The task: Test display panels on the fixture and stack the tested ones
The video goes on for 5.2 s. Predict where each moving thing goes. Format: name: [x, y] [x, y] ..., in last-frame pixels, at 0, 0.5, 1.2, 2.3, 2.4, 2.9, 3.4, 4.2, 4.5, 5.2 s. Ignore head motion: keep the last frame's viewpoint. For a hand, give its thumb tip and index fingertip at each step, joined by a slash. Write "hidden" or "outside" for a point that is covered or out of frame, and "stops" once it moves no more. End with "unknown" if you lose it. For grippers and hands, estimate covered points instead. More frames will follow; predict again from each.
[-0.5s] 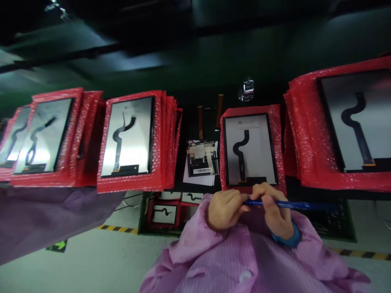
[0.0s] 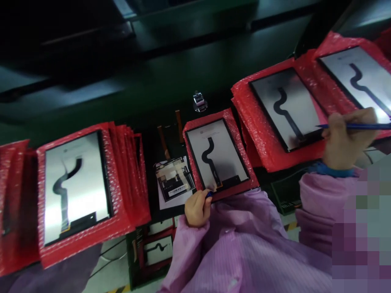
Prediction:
blue marker pen: [357, 126] [316, 148] [261, 177] [235, 124] [233, 120] [238, 128] stops
blue pen cap: [210, 195] [209, 195] [227, 201] hidden hidden hidden hidden hidden hidden hidden
orange flex cable: [164, 142] [164, 142] [164, 142] [164, 142] [164, 142] [154, 145] [151, 140] [185, 151] [185, 155] [190, 156]
left hand: [209, 198]/[211, 193] [209, 199]/[211, 194] [228, 209]/[234, 196] [167, 150]/[163, 142] [169, 148]/[158, 138] [164, 141]/[145, 129] [154, 138]/[162, 140] [186, 150]/[185, 153] [191, 157]/[185, 162] [190, 158]/[187, 163]

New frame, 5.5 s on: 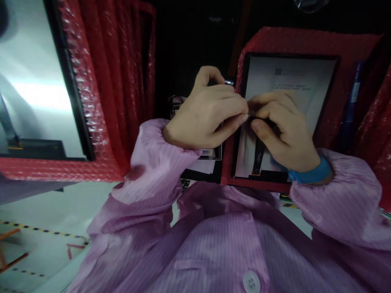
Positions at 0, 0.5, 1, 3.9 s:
display panel with black ribbon: [285, 118] [285, 118] [285, 118] [218, 132]
orange flex cable: [249, 115] [245, 119] [219, 111] hidden
left hand: [250, 118]/[237, 124] [252, 127]/[240, 129] [201, 150]/[211, 150] unknown
right hand: [252, 121]/[251, 129] [245, 130]/[249, 133] [307, 158]/[309, 136] [234, 254]/[255, 177]

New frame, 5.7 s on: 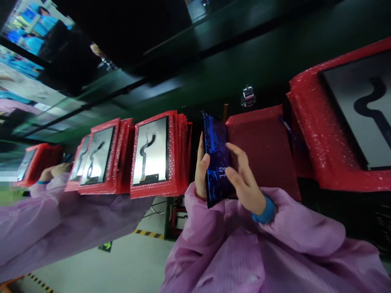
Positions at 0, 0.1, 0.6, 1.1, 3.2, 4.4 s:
display panel with black ribbon: [218, 159] [218, 159] [216, 160] [216, 161] [238, 155] [230, 165]
left hand: [205, 155]/[204, 134] [205, 154]/[204, 134] [200, 156]/[201, 136] [199, 158]/[211, 137] [220, 174]/[225, 163] unknown
right hand: [226, 171]/[226, 147] [226, 171]/[227, 149] [225, 212]/[227, 179] [213, 209]/[203, 198] [233, 200]/[231, 183] [239, 203]/[231, 193]

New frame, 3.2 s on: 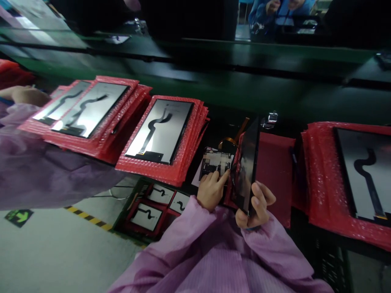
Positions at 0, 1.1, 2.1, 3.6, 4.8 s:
display panel with black ribbon: [247, 167] [255, 173] [264, 175] [261, 169] [261, 169]
right hand: [227, 209]/[230, 191] [247, 212]/[252, 200] [252, 161]/[255, 158] [242, 159]/[240, 162] [239, 157]/[242, 163]

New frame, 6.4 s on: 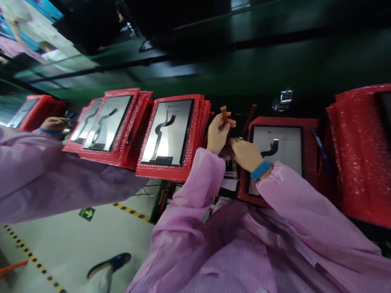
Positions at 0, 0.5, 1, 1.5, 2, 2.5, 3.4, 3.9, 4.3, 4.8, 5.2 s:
orange flex cable: [225, 119] [225, 119] [224, 118] [225, 117] [229, 127] [229, 126] [233, 124] [230, 126] [226, 128] [222, 130] [208, 143]
left hand: [228, 124]/[230, 114] [228, 125]/[230, 115] [229, 121]/[229, 115] [228, 120]/[228, 112] [227, 158]/[227, 145] [226, 158]/[228, 146] [228, 158]/[228, 146] [232, 154]/[230, 144] [231, 154]/[230, 144] [221, 154]/[227, 146] [208, 150]/[218, 146]
right hand: [231, 148]/[229, 146] [235, 145]/[229, 145] [234, 146]/[229, 143] [231, 139]/[229, 138] [230, 138]/[229, 140] [230, 138]/[229, 140] [231, 137]/[230, 138] [235, 129]/[236, 123] [242, 136]/[243, 133] [228, 140]/[229, 136] [220, 151]/[218, 147]

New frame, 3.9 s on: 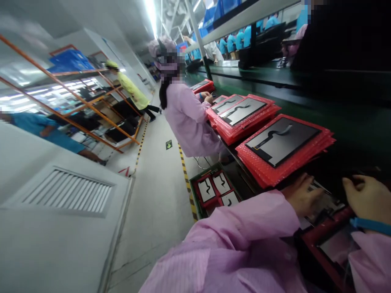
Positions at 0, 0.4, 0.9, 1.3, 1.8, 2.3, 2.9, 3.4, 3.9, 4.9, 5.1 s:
orange flex cable: [341, 175] [338, 173] [334, 172] [317, 171] [341, 171] [338, 183] [348, 175] [338, 175] [337, 175] [338, 176] [341, 175]
left hand: [317, 199]/[322, 189] [317, 199]/[321, 189] [323, 188]/[328, 188] [326, 176]/[323, 180] [328, 185]/[327, 187] [328, 187]/[322, 186] [311, 190]/[316, 188] [310, 191]/[315, 189] [308, 190]/[316, 187] [310, 193]/[314, 195] [313, 195]/[317, 198]
right hand: [342, 181]/[347, 177] [343, 194]/[346, 192] [335, 184]/[336, 182] [324, 186]/[322, 182] [331, 183]/[333, 182] [333, 182]/[332, 184] [332, 184]/[335, 183] [324, 186]/[330, 185] stops

